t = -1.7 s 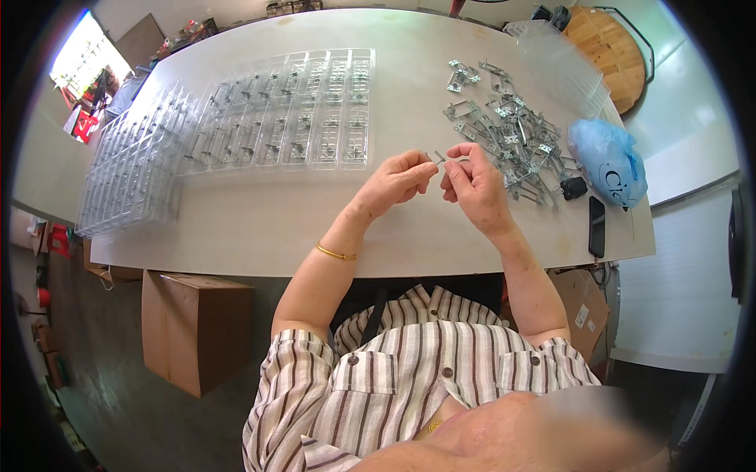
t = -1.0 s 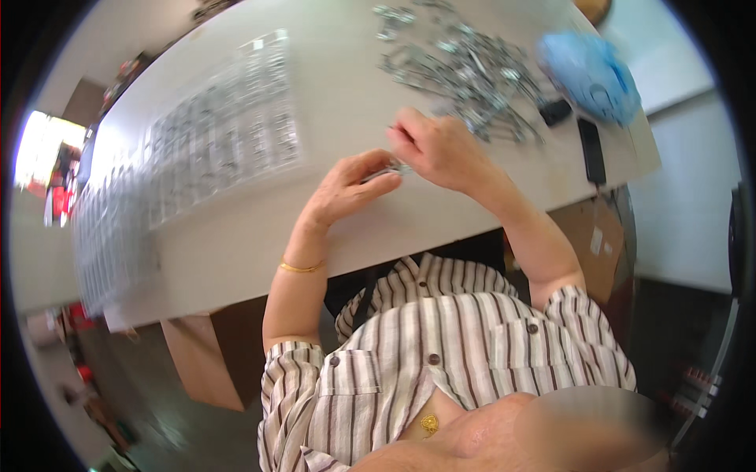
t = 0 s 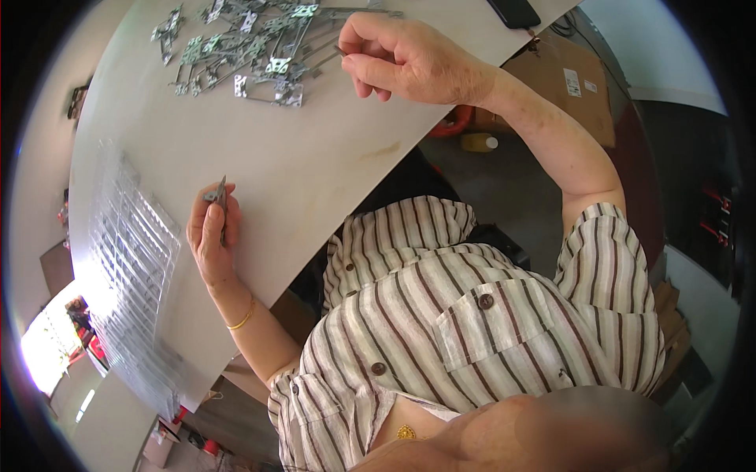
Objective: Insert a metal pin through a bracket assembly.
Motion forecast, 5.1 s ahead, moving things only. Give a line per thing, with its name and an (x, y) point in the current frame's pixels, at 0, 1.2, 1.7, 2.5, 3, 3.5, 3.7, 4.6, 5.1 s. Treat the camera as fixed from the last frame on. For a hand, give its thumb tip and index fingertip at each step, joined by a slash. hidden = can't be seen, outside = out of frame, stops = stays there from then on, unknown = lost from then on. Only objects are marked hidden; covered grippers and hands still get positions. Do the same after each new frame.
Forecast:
thin metal pin: (341, 51) (195, 155) (198, 170) (195, 167) (190, 161) (184, 155) (194, 201) (191, 154) (186, 147)
metal bracket assembly: (220, 205) (189, 190) (204, 188) (190, 203) (205, 196) (202, 185) (191, 207) (191, 201) (166, 220)
left hand: (212, 201)/(227, 185) (169, 193)/(206, 167) (195, 204)/(229, 180) (170, 207)/(208, 183) (207, 204)/(212, 180) (211, 194)/(202, 171) (193, 206)/(195, 168) (204, 231)/(176, 184) (162, 240)/(181, 194)
right hand: (347, 66)/(356, 63) (204, 152)/(201, 144) (188, 165)/(210, 173) (203, 171)/(208, 165) (210, 177)/(222, 176) (195, 170)/(201, 168) (202, 198)/(196, 195) (201, 145)/(205, 158) (194, 151)/(203, 156)

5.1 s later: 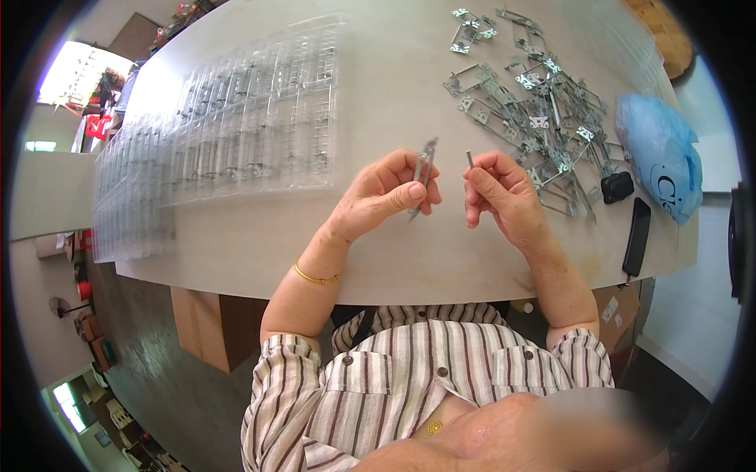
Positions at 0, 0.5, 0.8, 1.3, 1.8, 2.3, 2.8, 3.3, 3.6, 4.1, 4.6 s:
thin metal pin: (470, 160) (460, 171) (457, 174) (460, 179) (466, 161) (457, 167) (458, 172) (460, 165) (458, 170) (454, 171) hidden
metal bracket assembly: (423, 173) (436, 176) (432, 185) (432, 195) (430, 174) (430, 169) (432, 173) (418, 176) (424, 177) (448, 188) (453, 216)
left hand: (426, 184)/(437, 172) (429, 179)/(440, 183) (436, 195)/(435, 186) (441, 210)/(436, 192) (422, 177)/(434, 183) (419, 171)/(433, 177) (421, 177)/(433, 181) (415, 164)/(433, 178) (420, 170)/(434, 182) (434, 196)/(440, 193) (443, 215)/(448, 209)
right hand: (476, 170)/(468, 175) (467, 183)/(464, 186) (467, 184)/(466, 186) (465, 185)/(459, 188) (473, 173)/(473, 175) (468, 183)/(467, 184) (467, 186)/(466, 188) (470, 180)/(467, 180) (469, 184)/(466, 186) (467, 186)/(459, 180) (484, 166)/(480, 178)

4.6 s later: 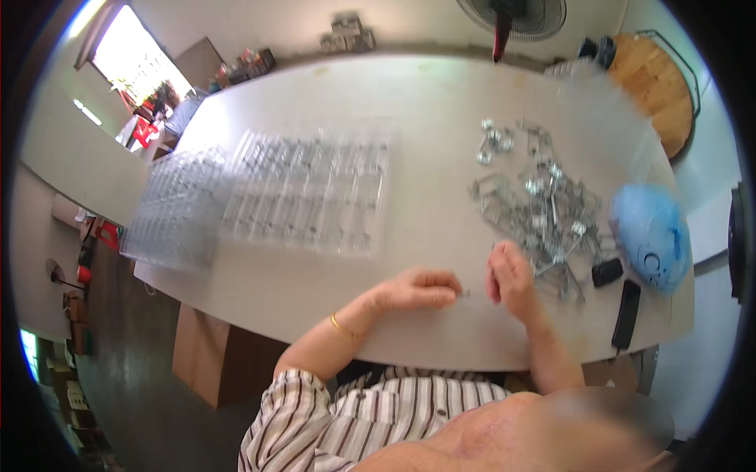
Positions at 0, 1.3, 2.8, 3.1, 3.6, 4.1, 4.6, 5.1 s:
thin metal pin: hidden (482, 252) (475, 245) (469, 252) (459, 271) (429, 300) (416, 320) (506, 217)
metal bracket assembly: (461, 293) (448, 246) (432, 251) (344, 171) (328, 148) hidden hidden hidden
metal bracket assembly: (489, 185) (489, 185) (489, 185) (489, 185) (489, 185) (489, 185) (472, 185) (466, 237)
left hand: (453, 290)/(458, 288) (452, 259)/(445, 245) (400, 263)/(410, 260) (337, 166)/(341, 164) (321, 153)/(324, 152) (392, 151)/(393, 147) (451, 188)/(452, 183) (436, 228)/(441, 230)
right hand: (490, 253)/(486, 263) (482, 263)/(481, 266) (477, 256)/(476, 261) (473, 262)/(473, 265) (463, 281)/(464, 283) (442, 306)/(441, 304) (432, 326)/(432, 323) (505, 226)/(501, 223)

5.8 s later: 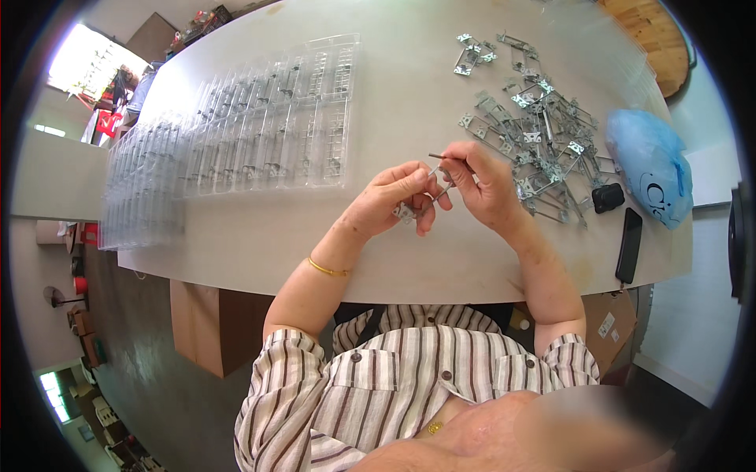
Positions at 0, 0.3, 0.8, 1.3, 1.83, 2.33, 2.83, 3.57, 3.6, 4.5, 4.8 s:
thin metal pin: (437, 157) (451, 157) (447, 169) (444, 170) (473, 148) (447, 169) (447, 175) (441, 174) (441, 175) (454, 160) (446, 162)
metal bracket assembly: (425, 196) (423, 180) (425, 178) (441, 187) (437, 188) (422, 177) (439, 196) (429, 179) (431, 181) (430, 182) (423, 171)
left hand: (418, 166)/(430, 190) (414, 166)/(424, 186) (426, 183)/(431, 194) (436, 205)/(433, 207) (429, 201)/(433, 209) (414, 176)/(422, 194) (434, 202)/(434, 212) (424, 186)/(427, 199) (426, 188)/(429, 200) (407, 165)/(429, 161) (429, 194)/(432, 152)
right hand: (448, 161)/(452, 154) (464, 166)/(467, 160) (458, 179)/(461, 177) (455, 174)/(449, 172) (473, 156)/(471, 166) (453, 179)/(455, 181) (456, 171)/(451, 186) (450, 181)/(450, 185) (451, 181)/(451, 185) (460, 171)/(457, 173) (456, 165)/(449, 172)

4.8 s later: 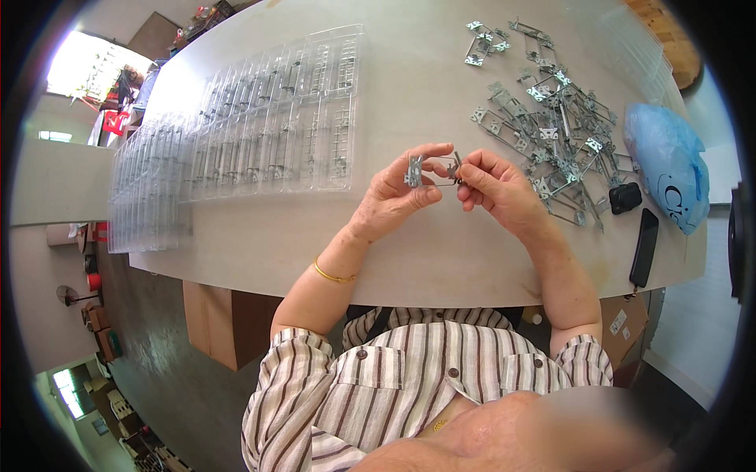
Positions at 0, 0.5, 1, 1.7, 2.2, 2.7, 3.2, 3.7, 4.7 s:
thin metal pin: (457, 159) (452, 165) (453, 170) (451, 176) (470, 156) (453, 170) (456, 175) (462, 163) (455, 180)
metal bracket assembly: (432, 171) (428, 179) (430, 181) (433, 191) (425, 178) (430, 173) (447, 193) (426, 176) (440, 177)
left hand: (439, 195)/(443, 150) (428, 178)/(448, 175) (431, 177)/(451, 179) (446, 201)/(451, 187) (421, 171)/(443, 173) (426, 177)/(444, 170) (443, 199)/(454, 188) (425, 174)/(444, 175) (437, 188)/(443, 168)
right hand: (468, 164)/(460, 170) (464, 175)/(461, 177) (464, 178)/(464, 183) (460, 183)/(456, 186) (476, 161)/(471, 166) (460, 180)/(458, 180) (467, 176)/(459, 182) (471, 170)/(468, 175) (461, 182)/(458, 191)

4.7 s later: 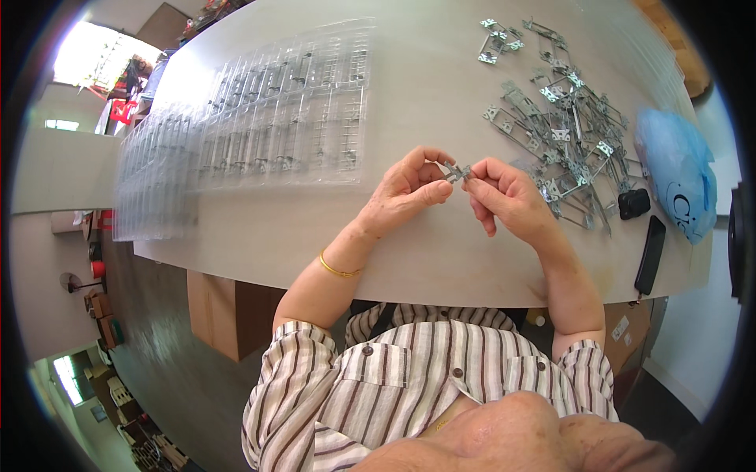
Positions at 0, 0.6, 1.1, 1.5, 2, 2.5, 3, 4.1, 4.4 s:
thin metal pin: (465, 177) (463, 162) (495, 134) (466, 157) (466, 158) (475, 138) (461, 153) (441, 175) (425, 221)
metal bracket assembly: (451, 173) (443, 172) (461, 149) (441, 158) (448, 155) (436, 159) (390, 135) (317, 140) hidden
left hand: (447, 185)/(454, 165) (456, 194)/(447, 169) (422, 154)/(427, 149) (448, 172)/(438, 161) (436, 165)/(437, 161) (422, 171)/(422, 167) (383, 157)/(383, 152) (315, 146)/(314, 139) (415, 131)/(411, 127)
right hand: (472, 180)/(468, 188) (473, 172)/(468, 171) (499, 146)/(493, 145) (473, 166)/(474, 163) (471, 168)/(474, 165) (480, 149)/(486, 148) (469, 163)/(473, 160) (453, 184)/(456, 178) (442, 224)/(441, 218)

